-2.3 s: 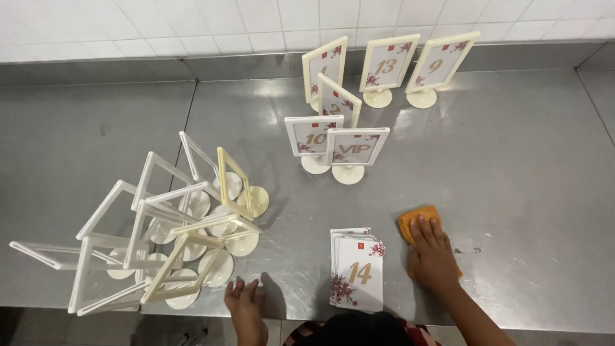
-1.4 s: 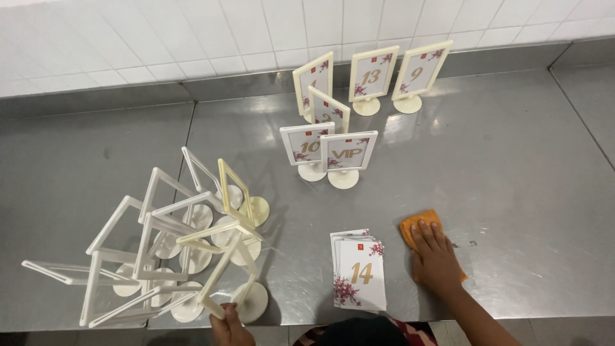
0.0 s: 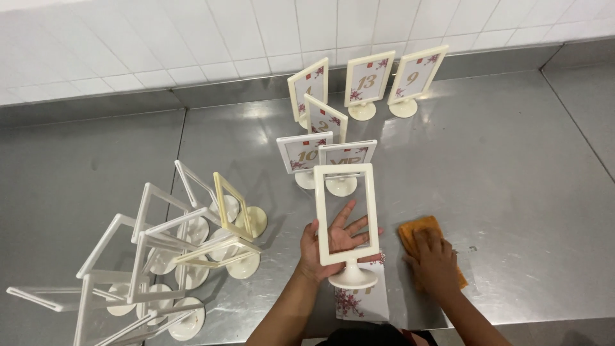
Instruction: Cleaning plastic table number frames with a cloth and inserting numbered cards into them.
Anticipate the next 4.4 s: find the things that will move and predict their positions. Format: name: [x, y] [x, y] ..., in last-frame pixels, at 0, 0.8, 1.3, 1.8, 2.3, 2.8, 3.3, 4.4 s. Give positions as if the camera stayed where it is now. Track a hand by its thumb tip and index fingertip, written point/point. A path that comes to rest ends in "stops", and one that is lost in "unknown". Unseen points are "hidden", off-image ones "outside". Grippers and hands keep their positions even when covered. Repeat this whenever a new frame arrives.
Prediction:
cream plastic stand frame: [347, 219] [370, 203] [375, 202] [382, 205] [369, 206] [380, 212] [378, 214] [379, 221]
orange cloth: [429, 246] [443, 244] [417, 249] [402, 262] [410, 264] [395, 261] [395, 255] [423, 219]
left hand: [313, 219]/[356, 200] [332, 201]/[377, 183] [337, 199]/[381, 182] [347, 203]/[385, 185] [335, 208]/[373, 187] [344, 212]/[384, 195] [342, 211]/[383, 195] [344, 213]/[385, 200]
right hand: [406, 256]/[418, 230] [443, 239]/[428, 215] [426, 252]/[406, 241] [416, 264]/[399, 256] [414, 265]/[396, 255] [399, 267]/[380, 248] [410, 264]/[390, 245] [436, 228]/[417, 206]

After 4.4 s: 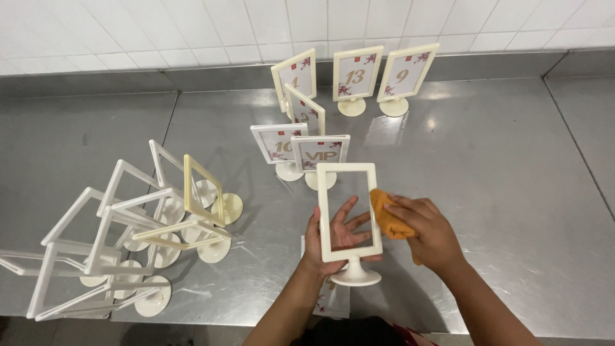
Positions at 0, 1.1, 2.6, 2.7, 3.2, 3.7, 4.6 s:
cream plastic stand frame: [349, 217] [348, 216] [365, 222] [369, 225] [367, 225] [363, 218] [354, 205]
orange cloth: [393, 219] [385, 222] [391, 188] [387, 189] [376, 232] [373, 238] [363, 260]
left hand: [314, 206]/[359, 197] [312, 205]/[364, 202] [329, 210]/[375, 203] [334, 210]/[380, 207] [330, 206]/[373, 208] [329, 202]/[374, 203] [321, 193]/[357, 185]
right hand: [404, 229]/[386, 205] [398, 235]/[380, 212] [403, 203]/[388, 178] [398, 205]/[382, 179] [371, 257]/[352, 237] [360, 259]/[344, 245] [375, 270]/[355, 255]

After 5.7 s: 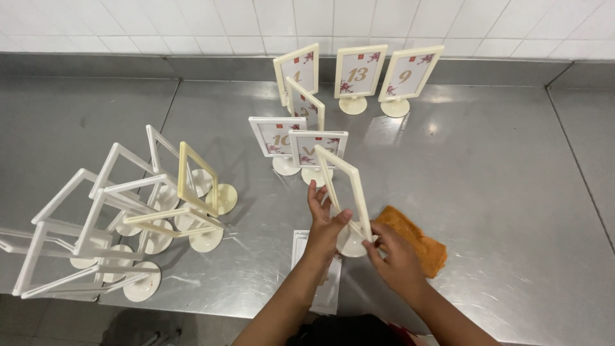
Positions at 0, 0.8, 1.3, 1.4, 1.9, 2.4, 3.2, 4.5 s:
cream plastic stand frame: [344, 198] [345, 203] [346, 206] [350, 207] [361, 212] [351, 206] [350, 206] [342, 206]
orange cloth: [413, 241] [410, 236] [409, 238] [418, 237] [344, 276] [375, 265] [356, 267] [369, 240]
left hand: [348, 209]/[315, 184] [301, 199]/[350, 188] [308, 198]/[350, 189] [312, 199]/[354, 190] [322, 198]/[371, 201] [316, 198]/[361, 191] [316, 199]/[359, 190] [306, 199]/[353, 193]
right hand: [364, 244]/[366, 224] [388, 239]/[387, 218] [416, 237]/[411, 216] [434, 237]/[425, 214] [352, 282]/[331, 264] [377, 271]/[360, 252] [364, 274]/[342, 257] [382, 254]/[364, 231]

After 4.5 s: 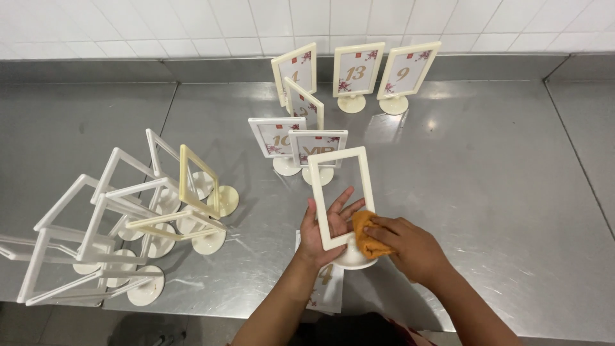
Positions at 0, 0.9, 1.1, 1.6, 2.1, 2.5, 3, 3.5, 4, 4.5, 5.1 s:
cream plastic stand frame: [343, 203] [353, 206] [346, 206] [338, 203] [366, 220] [358, 222] [362, 223] [369, 229] [370, 226] [365, 223] [365, 221]
orange cloth: [372, 236] [387, 210] [377, 225] [372, 225] [396, 184] [390, 185] [380, 188] [375, 191] [376, 201] [366, 231] [361, 235]
left hand: [308, 197]/[354, 189] [317, 197]/[361, 190] [311, 196]/[355, 191] [304, 194]/[349, 187] [333, 204]/[376, 204] [325, 208]/[367, 205] [336, 211]/[373, 208] [347, 211]/[382, 214] [338, 208]/[377, 214] [331, 203]/[371, 209] [330, 202]/[369, 206]
right hand: [385, 250]/[366, 228] [396, 221]/[381, 201] [385, 235]/[369, 220] [379, 240]/[364, 223] [403, 199]/[399, 171] [397, 201]/[386, 172] [386, 207]/[375, 178] [380, 209]/[372, 180] [375, 219]/[362, 195] [365, 268]/[344, 231] [358, 255]/[338, 233]

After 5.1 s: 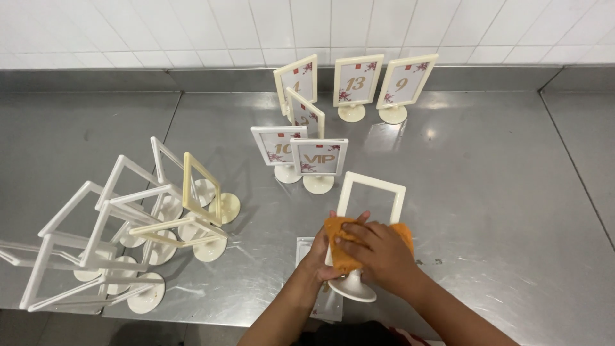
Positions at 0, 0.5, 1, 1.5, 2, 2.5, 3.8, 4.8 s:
cream plastic stand frame: [365, 228] [352, 220] [340, 215] [348, 217] [353, 203] [349, 184] [343, 178] [343, 178]
orange cloth: [361, 242] [363, 265] [403, 239] [415, 249] [415, 249] [415, 249] [415, 249] [336, 256]
left hand: [330, 209]/[369, 213] [316, 205]/[357, 203] [306, 206]/[347, 201] [334, 221]/[336, 196] [338, 223]/[318, 193] [335, 213]/[321, 182] [306, 238]/[329, 229] [305, 222]/[343, 216]
right hand: [358, 262]/[338, 240] [362, 284]/[345, 274] [402, 248]/[403, 224] [351, 267]/[353, 239] [372, 224]/[374, 216] [364, 204]/[371, 184] [352, 238]/[353, 230] [316, 272]/[314, 248]

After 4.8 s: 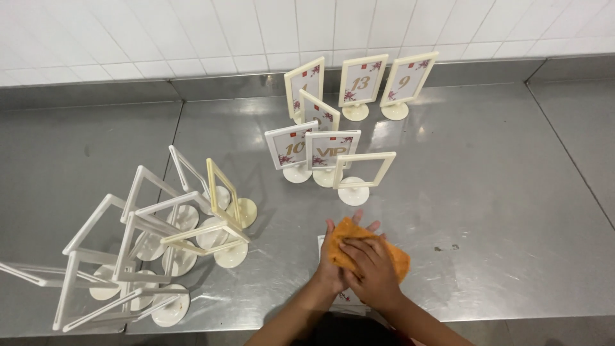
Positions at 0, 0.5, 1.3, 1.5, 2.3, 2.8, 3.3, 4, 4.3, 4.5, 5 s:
orange cloth: [363, 249] [360, 247] [377, 230] [356, 256] [372, 247] [373, 252] [381, 242] [364, 246] [382, 230] [371, 240] [356, 256]
left hand: [327, 220]/[362, 211] [325, 228]/[365, 223] [338, 231]/[367, 226] [326, 227]/[364, 224] [330, 226]/[356, 216] [323, 221]/[348, 209] [327, 227]/[364, 220] [336, 229]/[368, 228] [344, 233]/[370, 234] [344, 232]/[370, 233] [331, 227]/[365, 225]
right hand: [345, 266]/[342, 243] [365, 259]/[356, 237] [380, 240]/[375, 218] [361, 266]/[355, 244] [377, 254]/[369, 235] [380, 262]/[370, 243] [386, 247]/[379, 230] [373, 251]/[361, 233] [387, 230]/[382, 211] [375, 246]/[367, 227] [366, 265]/[352, 247]

